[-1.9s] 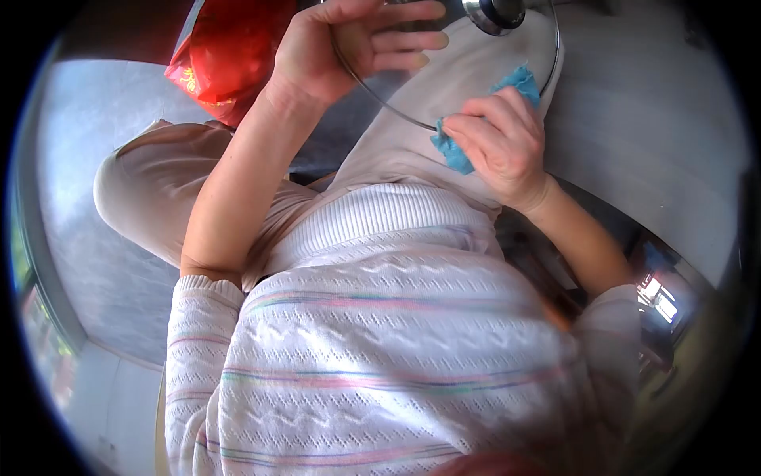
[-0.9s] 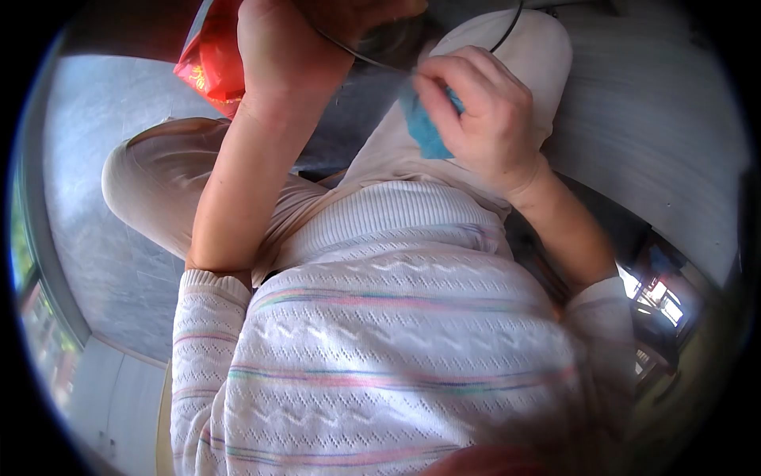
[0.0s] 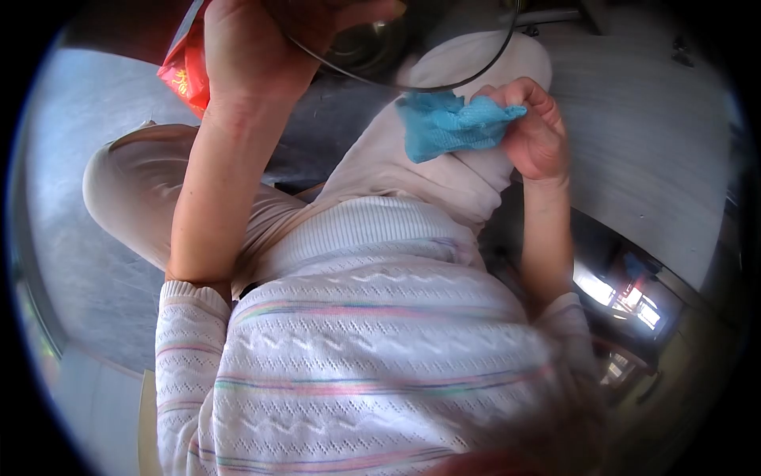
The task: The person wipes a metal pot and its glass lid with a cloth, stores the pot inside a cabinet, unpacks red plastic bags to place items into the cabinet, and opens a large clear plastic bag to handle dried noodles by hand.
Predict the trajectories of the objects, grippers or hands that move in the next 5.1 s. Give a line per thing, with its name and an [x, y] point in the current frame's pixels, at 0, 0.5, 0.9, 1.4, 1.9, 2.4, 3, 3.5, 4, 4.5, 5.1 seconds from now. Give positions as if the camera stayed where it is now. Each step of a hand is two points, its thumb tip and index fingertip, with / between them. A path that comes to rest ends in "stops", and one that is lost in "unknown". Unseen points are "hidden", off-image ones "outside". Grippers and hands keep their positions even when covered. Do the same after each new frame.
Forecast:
glass pot lid: [404, 26] [411, 17] [426, 9] outside [430, 1] outside outside [504, 24] [523, 144] [484, 73] [446, 111]
blue cloth: [454, 124] [548, 144] [560, 129] [493, 84] [380, 92] [482, 79] [427, 75] [493, 88] [526, 151] [579, 110] [504, 115]
right hand: [526, 109]/[511, 100] [606, 116]/[592, 103] [595, 106]/[595, 91] [576, 63]/[565, 40] [521, 103]/[508, 35] [578, 84]/[592, 43] [524, 74]/[517, 37] [638, 126]/[624, 104] [637, 190]/[631, 176] [658, 111]/[645, 91] [514, 113]/[504, 84]

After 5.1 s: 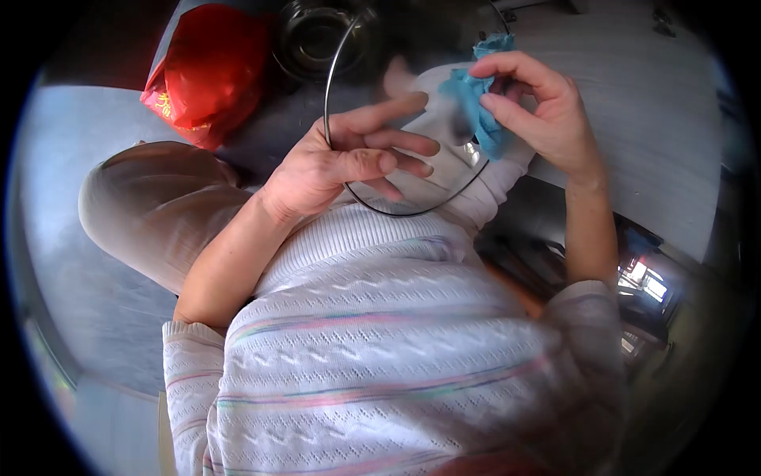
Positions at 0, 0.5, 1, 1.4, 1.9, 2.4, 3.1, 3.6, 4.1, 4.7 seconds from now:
glass pot lid: [422, 105] [418, 110] [421, 118] [426, 119] [416, 119] [430, 109] [486, 150] [450, 126] [446, 129] [441, 109]
blue cloth: [482, 101] [483, 97] [476, 99] [473, 100] [475, 95] [494, 62] [415, 107] [500, 83] [448, 33] [485, 80]
left hand: [392, 159]/[414, 102] [399, 162]/[418, 107] [414, 189]/[430, 121] [419, 213]/[435, 135] [409, 190]/[423, 120] [399, 200]/[424, 125] [418, 218]/[456, 159] [399, 205]/[443, 145] [398, 195]/[436, 133] [393, 178]/[429, 129]
right hand: [491, 98]/[477, 71] [487, 85]/[484, 78] [472, 133]/[481, 107] [481, 108]/[487, 97] [496, 119]/[503, 76] [513, 39]/[517, 25] [403, 104]/[401, 89] [547, 70]/[534, 73] [475, 12]/[458, 5] [531, 68]/[520, 60]

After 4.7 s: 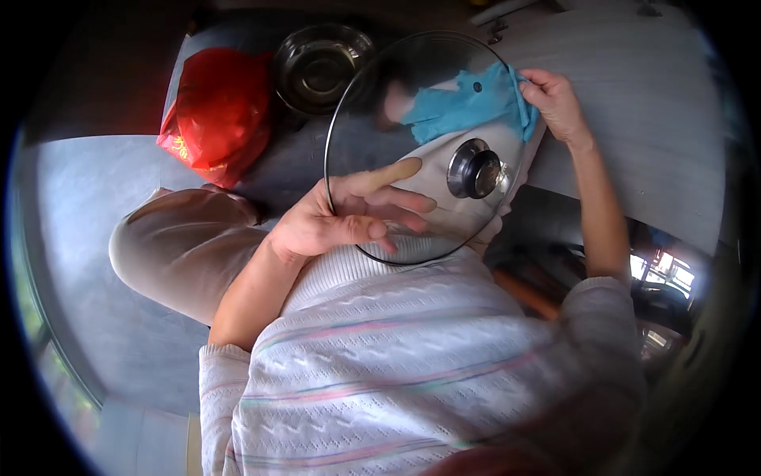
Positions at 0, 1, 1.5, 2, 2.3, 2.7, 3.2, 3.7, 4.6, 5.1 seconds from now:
glass pot lid: [426, 148] [308, 129] [304, 115] [306, 126] [327, 158] [322, 136] [303, 78] [321, 75] [408, 127] [412, 157]
blue cloth: [473, 105] [471, 114] [370, 113] [325, 125] [310, 145] [288, 127] [312, 93] [329, 94] [404, 152] [412, 179]
steel pot with black handles: [323, 69] [323, 69] [323, 69] [323, 69] [323, 69] [323, 69] [323, 69] [328, 53] outside [601, 8]
left hand: [377, 228]/[411, 174] [258, 178]/[294, 97] [278, 154]/[288, 91] [322, 161]/[337, 137] [340, 170]/[350, 155] [319, 145]/[331, 126] [291, 120]/[299, 107] [307, 117]/[314, 105] [364, 164]/[382, 149] [364, 186]/[381, 171]
right hand: [518, 86]/[505, 78] [508, 73]/[498, 69] [350, 146]/[340, 123] [319, 156]/[308, 131] [306, 176]/[296, 138] [304, 107]/[293, 90] [370, 62]/[377, 65] [379, 64]/[378, 67] [561, 37]/[564, 36] [644, 88]/[644, 86]

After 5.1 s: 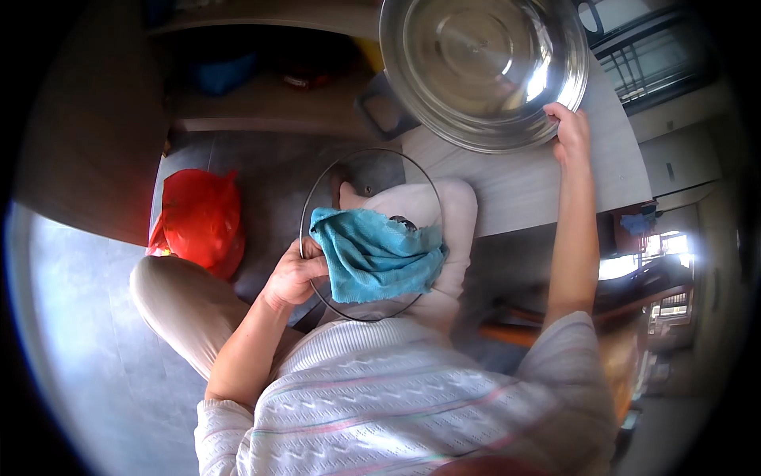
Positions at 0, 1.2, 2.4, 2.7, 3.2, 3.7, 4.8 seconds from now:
glass pot lid: [371, 234] [305, 328] [442, 321] [431, 320] [414, 291] [356, 233] [350, 262]
blue cloth: [375, 252] [371, 262] [389, 270] [391, 275] [384, 259] [346, 238] [344, 290]
steel pot with black handles: [483, 59] [485, 28] [702, 299] [667, 386] [617, 346] [472, 310] [424, 316]
left hand: [337, 266]/[349, 251] [336, 263]/[344, 253] [332, 263]/[350, 228] [329, 260]/[352, 227] [315, 250]/[333, 219] [270, 245]/[288, 223] [279, 241]/[308, 224]
right hand: [546, 105]/[547, 104] [533, 120]/[517, 111] [674, 350]/[664, 336] [641, 416]/[637, 400] [587, 386]/[580, 376] [462, 340]/[454, 337] [412, 347]/[412, 345]

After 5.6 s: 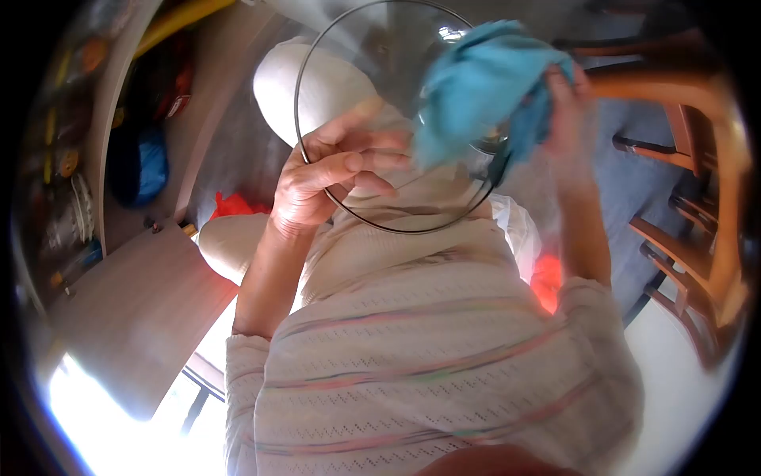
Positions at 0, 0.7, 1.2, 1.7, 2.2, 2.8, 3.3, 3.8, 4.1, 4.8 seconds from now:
glass pot lid: [402, 117] [513, 48] [507, 96] [500, 75] [504, 71] [505, 81] [505, 81] [494, 101] [491, 105] [473, 130]
blue cloth: [487, 93] [534, 171] [521, 147] [504, 130] [503, 130] [536, 173] [546, 125] [518, 129] [516, 128] [499, 160]
steel pot with black handles: [495, 101] [495, 101] [495, 101] [495, 101] [495, 101] [495, 101] [495, 101] [494, 107] [491, 108] [472, 135]
left hand: [354, 159]/[379, 108] [508, 115]/[497, 102] [479, 96]/[481, 83] [484, 92]/[488, 82] [494, 94]/[497, 84] [497, 100]/[500, 89] [495, 100]/[500, 88] [464, 99]/[473, 83] [406, 115]/[428, 88] [210, 235]/[212, 203]
right hand: [532, 82]/[531, 57] [521, 147]/[527, 145] [508, 112]/[522, 120] [494, 103]/[514, 110] [491, 104]/[512, 109] [533, 156]/[538, 161] [561, 116]/[552, 117] [524, 135]/[530, 129] [514, 132]/[512, 130] [437, 68]/[433, 62]

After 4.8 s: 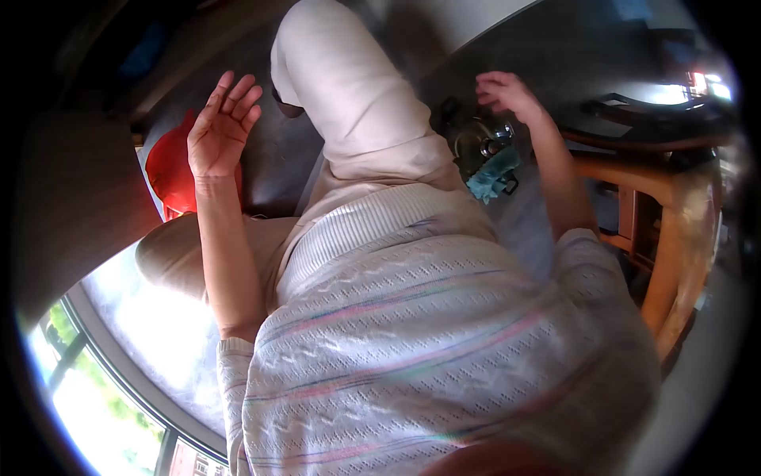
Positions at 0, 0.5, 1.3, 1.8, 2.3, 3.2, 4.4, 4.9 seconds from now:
red plastic bag: [176, 167] [176, 167] [207, 163] [206, 161] [179, 107] [173, 84] [160, 50] [152, 37]
left hand: [209, 102]/[232, 74] [214, 112]/[220, 102] [192, 190]/[190, 203] [203, 194]/[203, 194] [163, 162]/[166, 156] [160, 121]/[176, 106] [118, 99]/[123, 91] [106, 66]/[112, 59]
right hand: [481, 82]/[476, 79] [249, 0]/[243, 5] [140, 131]/[141, 129] [144, 127]/[143, 126] [136, 117]/[138, 113] [124, 48]/[129, 59] [145, 84]/[136, 71] [138, 75]/[132, 72]

